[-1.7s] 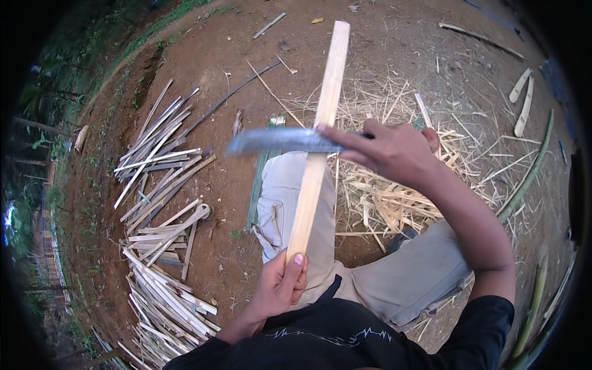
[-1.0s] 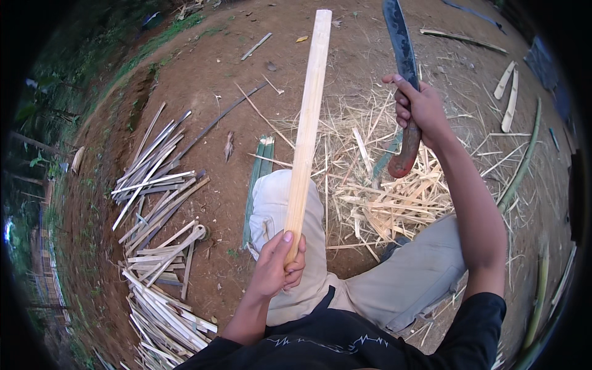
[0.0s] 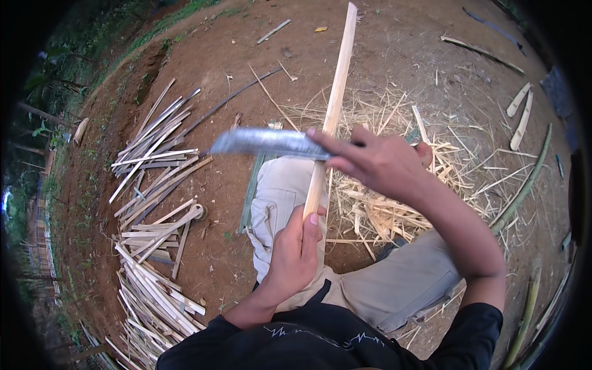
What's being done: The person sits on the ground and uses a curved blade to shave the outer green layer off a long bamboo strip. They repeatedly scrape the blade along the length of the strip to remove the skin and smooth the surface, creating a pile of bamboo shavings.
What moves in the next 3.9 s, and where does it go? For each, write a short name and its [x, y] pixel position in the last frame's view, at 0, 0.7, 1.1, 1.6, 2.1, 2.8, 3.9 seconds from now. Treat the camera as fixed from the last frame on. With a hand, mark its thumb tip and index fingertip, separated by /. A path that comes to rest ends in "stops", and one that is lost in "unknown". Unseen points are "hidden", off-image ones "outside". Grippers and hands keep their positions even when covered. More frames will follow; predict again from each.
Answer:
machete with reddish wooden handle: [314, 145] [324, 133] [435, 68] [310, 184] [328, 130] [342, 103] [317, 138]
shaved bamboo strip with green back: [330, 125] [331, 142] [349, 138] [328, 126] [331, 140] [333, 149] [317, 143]
left hand: [313, 216]/[324, 214] [303, 245]/[312, 244] [292, 257]/[305, 259] [306, 215]/[321, 222] [305, 233]/[316, 240] [301, 250]/[310, 259] [295, 243]/[307, 256]
right hand: [329, 177]/[306, 146] [351, 132]/[334, 105] [434, 77]/[439, 60] [323, 204]/[292, 173] [341, 155]/[319, 124] [353, 132]/[335, 104] [341, 155]/[319, 123]

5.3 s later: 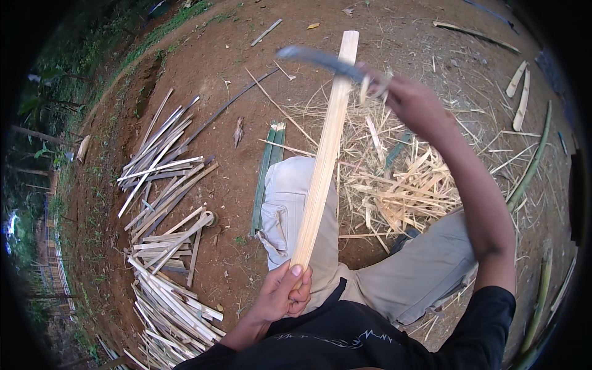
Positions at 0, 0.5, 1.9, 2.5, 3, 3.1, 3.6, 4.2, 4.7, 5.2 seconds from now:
machete with reddish wooden handle: [356, 74] [345, 94] [315, 161] [349, 88] [407, 70] [407, 80] [400, 93] [328, 182] [340, 127] [334, 131]
shaved bamboo strip with green back: [327, 157] [330, 158] [316, 151] [332, 167] [323, 144] [332, 154] [353, 165] [331, 149] [329, 150] [326, 154]
left hand: [296, 263]/[307, 277] [300, 264]/[309, 278] [295, 256]/[307, 273] [295, 277]/[304, 293] [297, 258]/[308, 278] [304, 261]/[312, 281] [314, 251]/[324, 277] [319, 206]/[324, 231] [316, 231]/[312, 245] [309, 240]/[303, 251]
right hand: [367, 105]/[351, 81] [361, 116]/[344, 90] [337, 176]/[306, 154] [376, 99]/[361, 77] [391, 68]/[401, 98] [385, 72]/[391, 102] [370, 85]/[374, 86] [329, 201]/[304, 161] [344, 154]/[332, 121] [348, 141]/[334, 111]

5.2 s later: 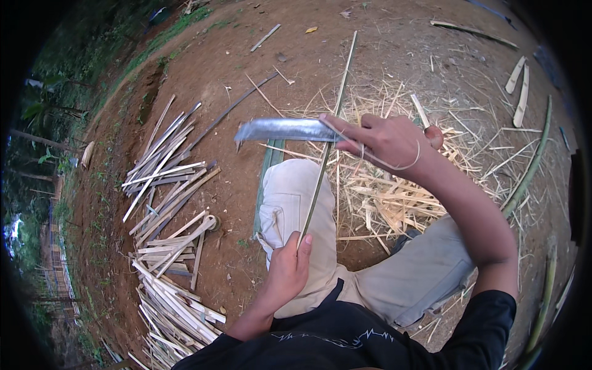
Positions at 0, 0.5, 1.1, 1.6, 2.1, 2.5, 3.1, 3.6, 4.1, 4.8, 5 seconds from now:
machete with reddish wooden handle: [333, 131] [334, 126] [327, 159] [379, 80] [409, 61] [328, 181] [346, 116] [342, 120] [398, 57] [394, 91] [401, 104]
shaved bamboo strip with green back: [327, 154] [325, 158] [328, 161] [342, 165] [326, 157] [333, 159] [330, 159] [326, 147] [342, 168] [311, 136] [263, 149]
left hand: [309, 239]/[303, 250] [304, 247]/[300, 257] [300, 245]/[295, 253] [306, 256]/[300, 264] [298, 248]/[300, 269] [301, 227]/[314, 256] [312, 243]/[305, 255] [309, 238]/[302, 247] [309, 257]/[299, 264] [303, 226]/[303, 231] [276, 213]/[279, 221]
right hand: [347, 141]/[333, 112] [355, 132]/[339, 110] [339, 171]/[313, 144] [382, 100]/[369, 70] [410, 71]/[408, 50] [326, 202]/[302, 161] [349, 143]/[334, 110] [362, 131]/[343, 99] [401, 79]/[394, 55] [389, 74]/[386, 86] [390, 82]/[390, 95]

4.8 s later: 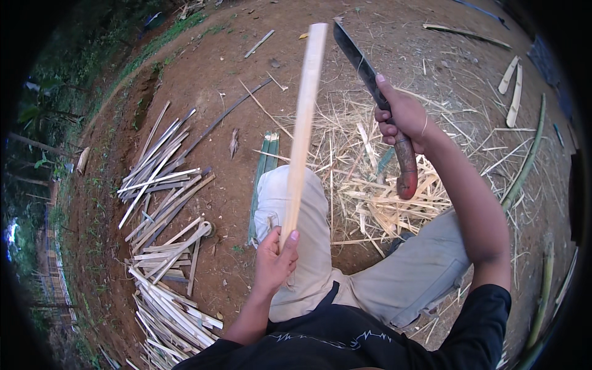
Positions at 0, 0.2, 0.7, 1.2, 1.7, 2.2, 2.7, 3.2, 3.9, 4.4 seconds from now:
machete with reddish wooden handle: [381, 97] [388, 109] [407, 120] [448, 149] [449, 149] [472, 185] [470, 215] [473, 221] [469, 219] [459, 214]
shaved bamboo strip with green back: [301, 143] [253, 158] [244, 151] [246, 187] [218, 214] [255, 191] [241, 183] [241, 183] [242, 187] [246, 173]
thin pale bamboo sliver: [279, 157] [279, 157] [279, 157] [279, 157] [279, 157] [279, 157] [294, 165] [293, 128] hidden hidden
left hand: [295, 232]/[295, 237] [268, 220]/[271, 228] [247, 213]/[255, 226] [247, 232]/[242, 226] [193, 201]/[193, 197] [240, 154]/[239, 140] [291, 173]/[287, 165] [319, 120]/[315, 114] [245, 199]/[238, 198] [245, 195]/[245, 195]
right hand: [376, 80]/[373, 92] [377, 88]/[377, 101] [408, 125]/[415, 128] [447, 149]/[452, 156] [449, 148]/[456, 156] [476, 190]/[481, 199] [475, 219]/[477, 227] [476, 224]/[479, 233] [473, 222]/[475, 230] [465, 215]/[465, 222]

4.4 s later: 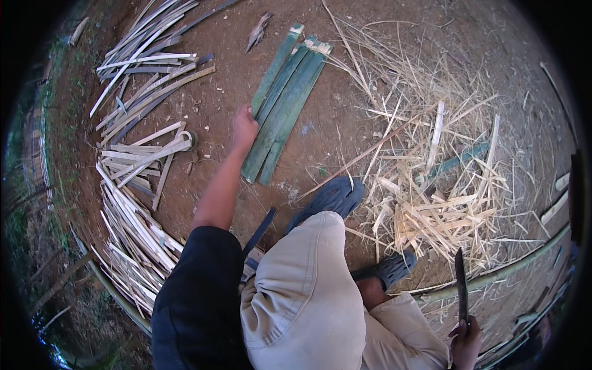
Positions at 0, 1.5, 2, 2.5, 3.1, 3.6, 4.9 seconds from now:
machete with reddish wooden handle: [463, 313] [434, 342] [457, 335] [524, 306] [523, 316] [474, 271] [391, 218]
shaved bamboo strip with green back: [264, 88] [300, 100] [300, 100] [300, 100] [300, 100] [300, 100] hidden
rough bamboo strip with green back: [451, 163] [435, 154] [470, 118] hidden hidden outside [468, 236]
left hand: [251, 110]/[251, 109] [449, 156]/[441, 158] [448, 131]/[446, 130] unknown
right hand: [466, 322]/[461, 323] [427, 356]/[442, 345] [452, 341]/[454, 344] [516, 314]/[506, 297] [507, 323]/[500, 316] [461, 270]/[462, 274] [377, 228]/[379, 224]

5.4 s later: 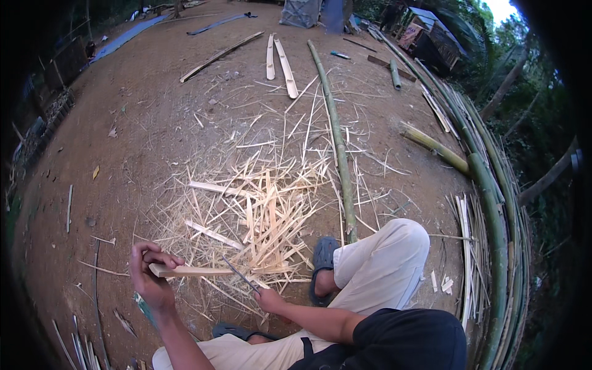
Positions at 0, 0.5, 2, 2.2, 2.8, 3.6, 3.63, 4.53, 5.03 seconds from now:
machete with reddish wooden handle: [252, 286] [229, 281] [246, 287] [263, 290] [243, 291] [265, 285] [264, 287] [276, 128] [276, 140]
rough bamboo strip with green back: [208, 271] [192, 277] [181, 283] [199, 278] [192, 280] [186, 282] [184, 282] [194, 282] [195, 283]
left hand: [130, 248]/[151, 249] [129, 243]/[143, 251] [119, 251]/[129, 259] [127, 248]/[139, 258] [123, 250]/[135, 261] [115, 251]/[126, 260] [115, 251]/[126, 261] [146, 238]/[159, 250] [145, 237]/[161, 249]
right hand: [254, 293]/[258, 297] [236, 291]/[238, 288] [252, 295]/[253, 291] [268, 297]/[275, 299] [248, 293]/[251, 292] [270, 298]/[277, 299] [273, 298]/[279, 298] [273, 123]/[264, 129] [271, 134]/[263, 138]

